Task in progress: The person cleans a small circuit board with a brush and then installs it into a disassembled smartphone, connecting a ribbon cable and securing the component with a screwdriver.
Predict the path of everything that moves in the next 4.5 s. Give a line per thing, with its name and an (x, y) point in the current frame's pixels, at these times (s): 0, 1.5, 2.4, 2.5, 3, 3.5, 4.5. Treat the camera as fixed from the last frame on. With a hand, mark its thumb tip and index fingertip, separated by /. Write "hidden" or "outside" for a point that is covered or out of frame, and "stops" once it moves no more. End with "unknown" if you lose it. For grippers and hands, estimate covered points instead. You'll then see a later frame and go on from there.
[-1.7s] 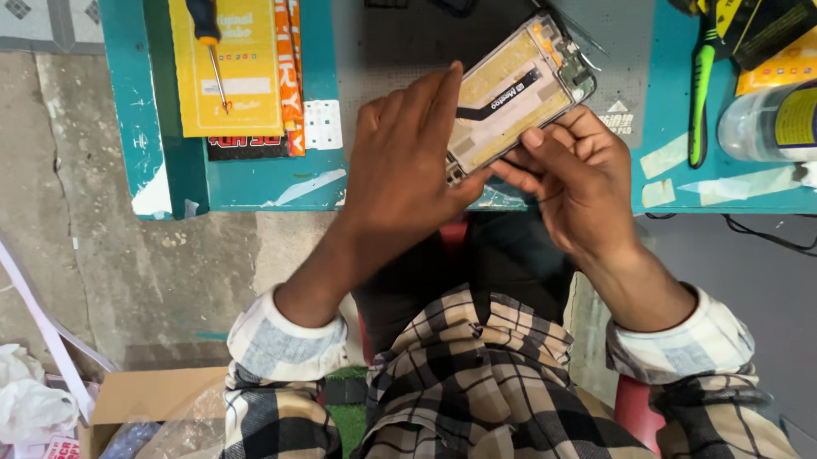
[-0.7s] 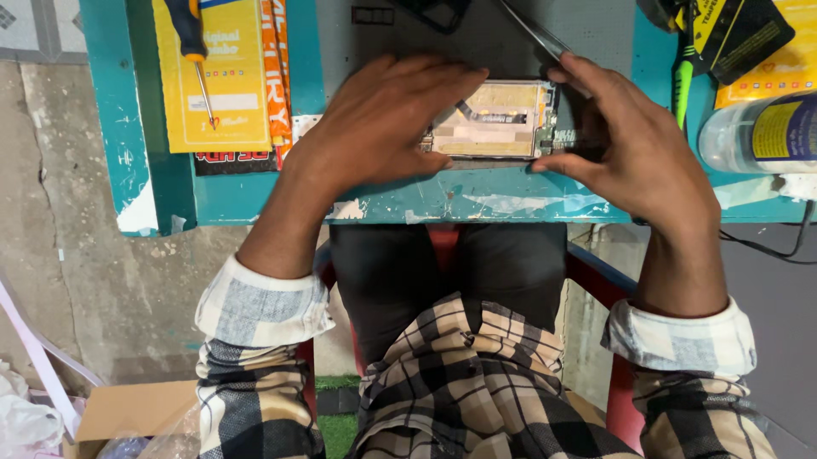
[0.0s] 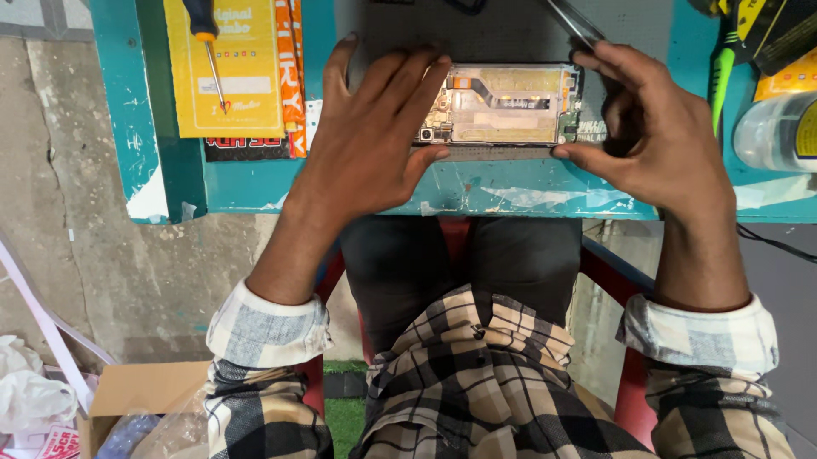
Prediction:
left hand: (448, 154)/(440, 60) (441, 168)/(421, 69) (440, 163)/(423, 67) (440, 166)/(421, 69) (439, 161)/(420, 68) (441, 148)/(413, 54) (454, 152)/(447, 72)
right hand: (562, 153)/(602, 47) (552, 164)/(576, 115) (558, 164)/(580, 119) (563, 159)/(595, 113) (626, 107)/(641, 66) (647, 93)/(647, 57) (607, 111)/(610, 83)

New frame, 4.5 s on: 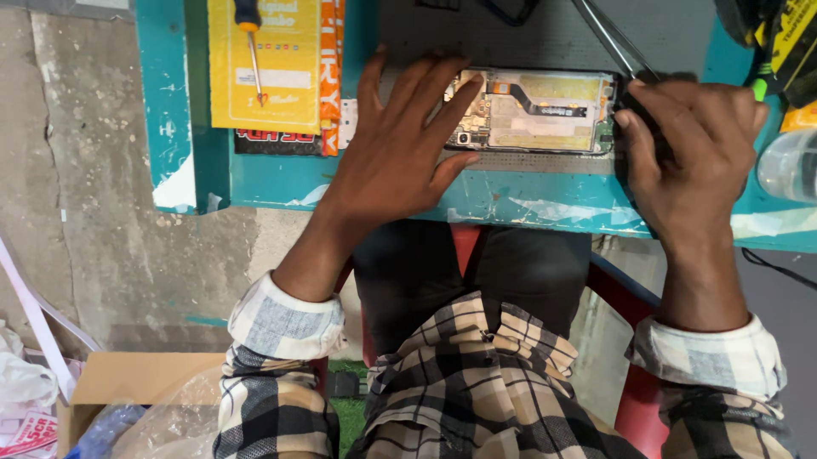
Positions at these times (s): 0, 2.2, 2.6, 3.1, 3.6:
dark dropper bottle with needle tip: hidden outside (575, 5) (562, 22) (560, 27)
left hand: (475, 160)/(477, 80) (468, 161)/(511, 128) (470, 167)/(508, 133) stops
right hand: (630, 131)/(637, 104) (669, 4)/outside (612, 13)/outside (581, 35)/(557, 21) (577, 38)/(550, 26)

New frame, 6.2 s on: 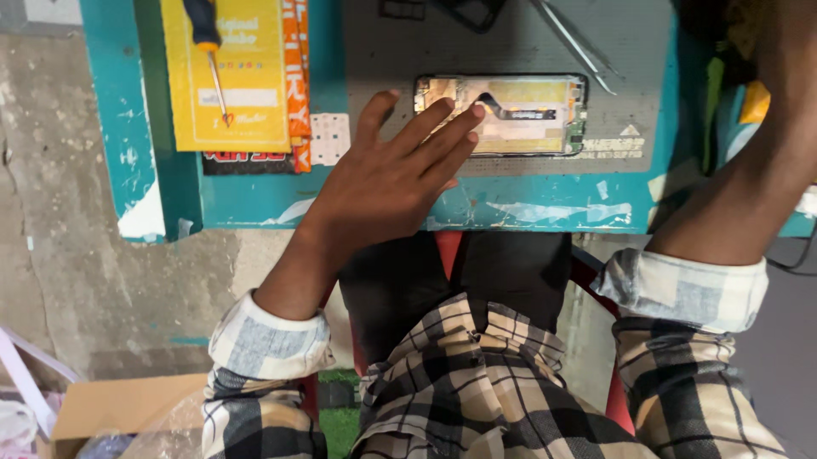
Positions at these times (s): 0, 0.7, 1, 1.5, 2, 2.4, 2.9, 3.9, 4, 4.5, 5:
green and black brush: (714, 87) (580, 21) (527, 35) (505, 38) (509, 42) (510, 33) (505, 44) (507, 39) (517, 38) (564, 30) (558, 65)
left hand: (450, 174)/(468, 133) (449, 167)/(478, 131) (452, 168)/(479, 130) (445, 171)/(474, 132) (445, 171)/(477, 136) (441, 172)/(474, 138) (441, 167)/(474, 132) (434, 166)/(474, 132) (430, 165)/(471, 132) (446, 170)/(477, 134) (451, 172)/(479, 136)
right hand: (671, 35)/(684, 13) (501, 77)/(499, 55) (475, 74)/(472, 66) (449, 78)/(445, 79) (454, 74)/(446, 72) (445, 75)/(446, 70) (456, 85)/(438, 87) (453, 78)/(440, 73) (460, 48)/(452, 45) (485, 68)/(478, 51) (499, 81)/(484, 71)

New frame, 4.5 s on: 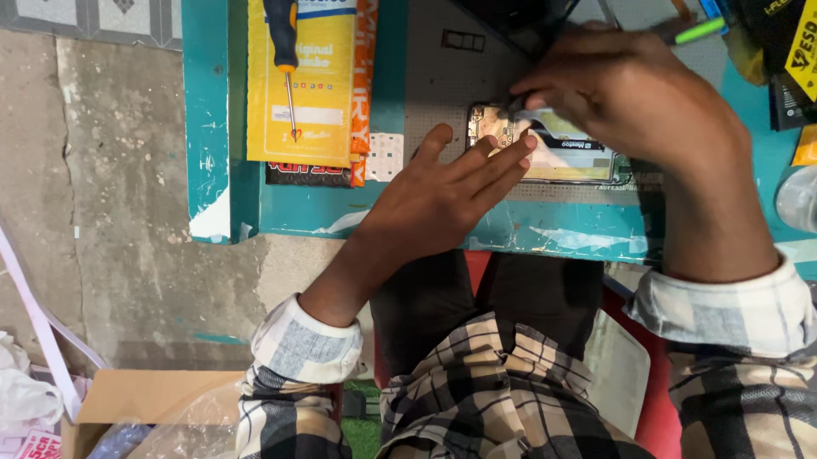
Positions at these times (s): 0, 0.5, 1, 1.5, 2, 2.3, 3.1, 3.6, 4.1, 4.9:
green and black brush: (619, 68) (611, 101) (615, 86) (610, 73) (607, 78) (579, 73) (570, 80) (574, 62) (568, 64) (617, 44)
right hand: (532, 97)/(527, 81) (545, 110)/(531, 100) (540, 113)/(531, 108) (543, 100)/(530, 100) (548, 93)/(526, 90) (510, 113)/(504, 103) (526, 99)/(505, 101) (530, 107)/(510, 106) (519, 111)/(511, 102) (566, 86)/(543, 53)

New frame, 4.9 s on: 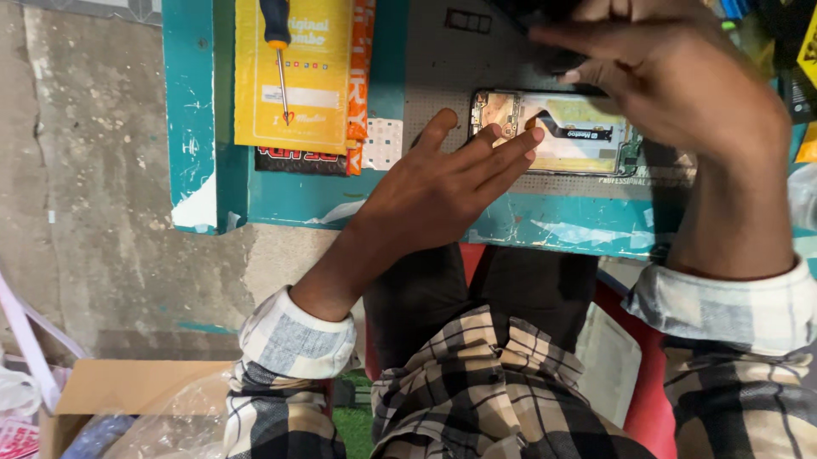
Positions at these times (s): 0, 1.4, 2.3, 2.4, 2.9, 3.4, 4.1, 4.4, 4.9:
green and black brush: (625, 32) (614, 99) (639, 76) (641, 84) (638, 83) (623, 91) (629, 85) (637, 74) (632, 69)
left hand: (487, 182)/(525, 152) (501, 181)/(534, 149) (496, 179)/(537, 145) (499, 183)/(539, 152) (499, 178)/(537, 148) (504, 180)/(541, 145) (504, 181)/(538, 148) (504, 180)/(542, 146) (500, 180)/(537, 149)
right hand: (571, 74)/(549, 39) (584, 101)/(554, 94) (594, 86)/(560, 88) (594, 91)/(564, 90) (580, 94)/(552, 88) (584, 90)/(557, 85) (593, 92)/(561, 96) (606, 88)/(567, 92) (584, 77)/(551, 93)

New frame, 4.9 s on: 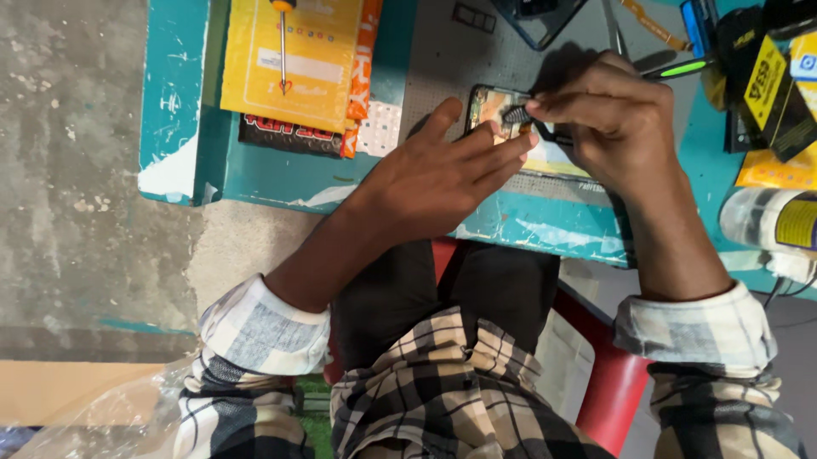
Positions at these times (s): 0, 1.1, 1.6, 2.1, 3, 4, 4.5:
green and black brush: (609, 88) (641, 73) stops
left hand: (480, 181)/(517, 155) (480, 177)/(518, 153) (477, 159)/(500, 117) (483, 169)/(489, 108) stops
right hand: (564, 91)/(535, 102) (593, 70)/(592, 60) (538, 128)/(541, 114) (556, 117)/(532, 111) (539, 115)/(526, 103) (548, 115)/(529, 109) (551, 102)/(531, 105)

